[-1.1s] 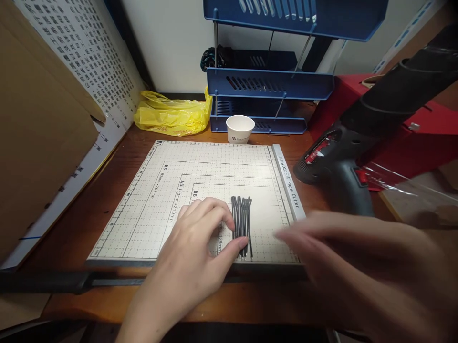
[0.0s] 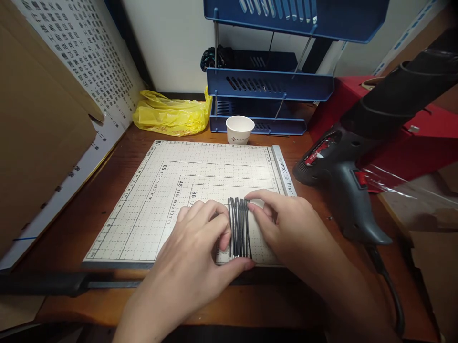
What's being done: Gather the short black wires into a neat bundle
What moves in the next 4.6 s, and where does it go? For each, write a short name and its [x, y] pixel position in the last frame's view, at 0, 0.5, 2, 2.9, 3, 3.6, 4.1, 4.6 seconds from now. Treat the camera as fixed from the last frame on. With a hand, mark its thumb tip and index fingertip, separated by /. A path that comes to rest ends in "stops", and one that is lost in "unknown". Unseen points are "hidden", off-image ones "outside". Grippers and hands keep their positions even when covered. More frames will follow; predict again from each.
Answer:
left hand: [243, 258]/[218, 252] [238, 258]/[214, 254] [245, 247]/[222, 246] [228, 221]/[229, 221] [227, 221]/[228, 222] [228, 221]/[224, 225] [230, 222]/[224, 224] [227, 223]/[229, 214]
right hand: [254, 207]/[246, 204] [254, 220]/[256, 229] [255, 230]/[261, 247] [247, 213]/[252, 219] [245, 210]/[252, 216] [235, 202]/[249, 211] [236, 204]/[252, 212] [238, 195]/[253, 199]

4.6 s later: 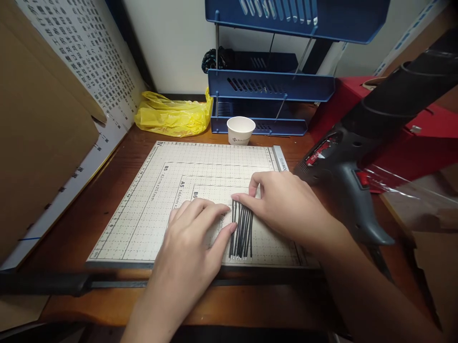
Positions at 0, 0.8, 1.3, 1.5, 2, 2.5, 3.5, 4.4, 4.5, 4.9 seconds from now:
bundle of short black wires: [241, 229] [241, 229] [242, 229] [242, 229] [243, 227] [243, 228] [238, 217] [233, 215] stops
left hand: [229, 223]/[231, 213] [227, 226]/[237, 213] [229, 226]/[237, 212] [231, 227]/[237, 205] [235, 231]/[228, 220] [231, 227]/[232, 223] [236, 220]/[230, 220] [234, 220]/[227, 224] stops
right hand: [240, 195]/[254, 199] [238, 194]/[255, 199] [240, 196]/[258, 201] [240, 195]/[258, 200] [241, 197]/[257, 202] [243, 198]/[238, 198] [258, 198]/[258, 199] [252, 214]/[268, 231] [258, 215]/[269, 231] [261, 213]/[270, 224]

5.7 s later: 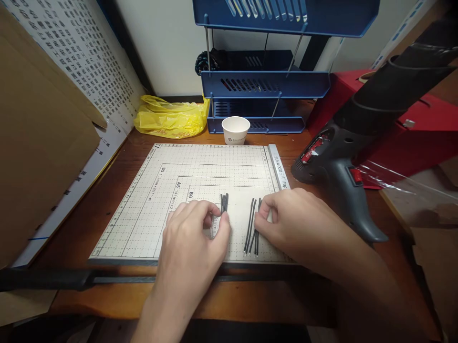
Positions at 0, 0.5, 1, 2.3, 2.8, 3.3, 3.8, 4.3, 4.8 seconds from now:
bundle of short black wires: [223, 211] [220, 216] [221, 208] [232, 214] [235, 214] [235, 212] [235, 213] [234, 216] [234, 222]
left hand: [222, 216]/[218, 220] [222, 217]/[218, 222] [219, 214]/[216, 220] [229, 217]/[225, 225] [231, 213]/[225, 224] [227, 220]/[227, 223] stops
right hand: [269, 216]/[282, 231] [271, 216]/[292, 228] [251, 214]/[269, 228] [250, 218]/[269, 232] [253, 207]/[255, 211] [249, 202]/[247, 214] [249, 200]/[250, 217] [243, 201]/[238, 205] [234, 205]/[236, 211]

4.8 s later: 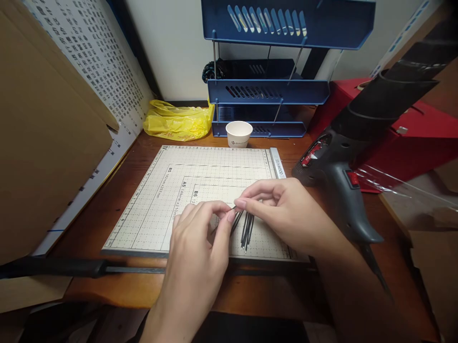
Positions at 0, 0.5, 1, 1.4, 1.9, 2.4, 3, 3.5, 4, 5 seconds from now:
bundle of short black wires: [235, 218] [234, 219] [234, 215] [236, 212] [234, 217] [235, 219] [236, 219] [244, 210] [244, 199] [249, 238]
left hand: [228, 215]/[230, 218] [229, 220]/[235, 221] [223, 212]/[227, 214] [230, 213]/[233, 215] [236, 216]/[236, 214] [241, 230]/[242, 220] [242, 232]/[236, 217] [234, 219]/[232, 228] [236, 209]/[239, 212] [251, 235]/[255, 236]
right hand: [236, 202]/[238, 208] [242, 208]/[242, 214] [254, 192]/[252, 198] [264, 196]/[259, 200] [259, 200]/[253, 202] [256, 199]/[249, 199] [260, 195]/[253, 197] [261, 195]/[257, 201] [241, 211]/[238, 214] [242, 208]/[243, 217]

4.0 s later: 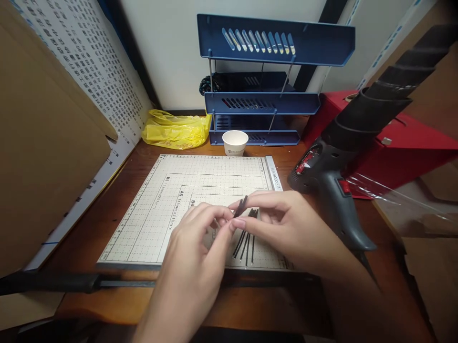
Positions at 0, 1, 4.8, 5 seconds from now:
bundle of short black wires: [239, 210] [243, 250] [237, 230] [237, 227]
left hand: [232, 219]/[235, 223] [246, 246]/[250, 247] [242, 222]/[246, 225] [243, 221]/[247, 224]
right hand: [236, 222]/[234, 225] [236, 220]/[237, 229] [270, 190]/[269, 158] [244, 205]/[238, 198]

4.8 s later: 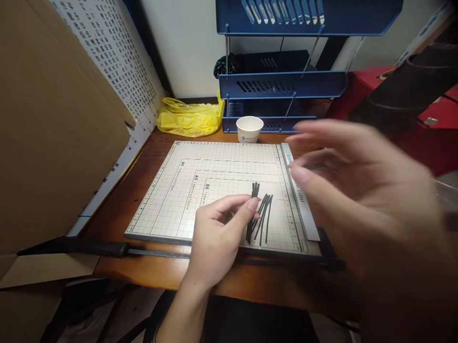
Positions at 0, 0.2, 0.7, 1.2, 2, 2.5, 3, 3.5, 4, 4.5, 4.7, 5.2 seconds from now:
bundle of short black wires: [253, 210] [253, 207] [255, 207] [255, 207] [251, 210] [254, 206] [254, 207] [256, 207] [255, 207] [256, 203] [252, 195] [258, 209]
left hand: [258, 202]/[262, 206] [260, 201]/[263, 204] [259, 205]/[265, 200] [261, 204]/[266, 198] [259, 201]/[263, 221] [262, 204]/[265, 204] [260, 201]/[265, 219] [262, 202]/[267, 207] [261, 202]/[267, 211] [262, 201]/[265, 200] [255, 202]/[258, 213] [253, 215]/[271, 209]
right hand: [291, 168]/[291, 135] [262, 185]/[255, 178] [258, 190]/[255, 188] [255, 195]/[256, 184] [249, 193]/[253, 185] [257, 186]/[253, 182] [249, 195]/[257, 187] [251, 194]/[257, 185] [252, 192]/[256, 185] [256, 186]/[258, 181] [258, 185]/[253, 179] [251, 219]/[254, 202]

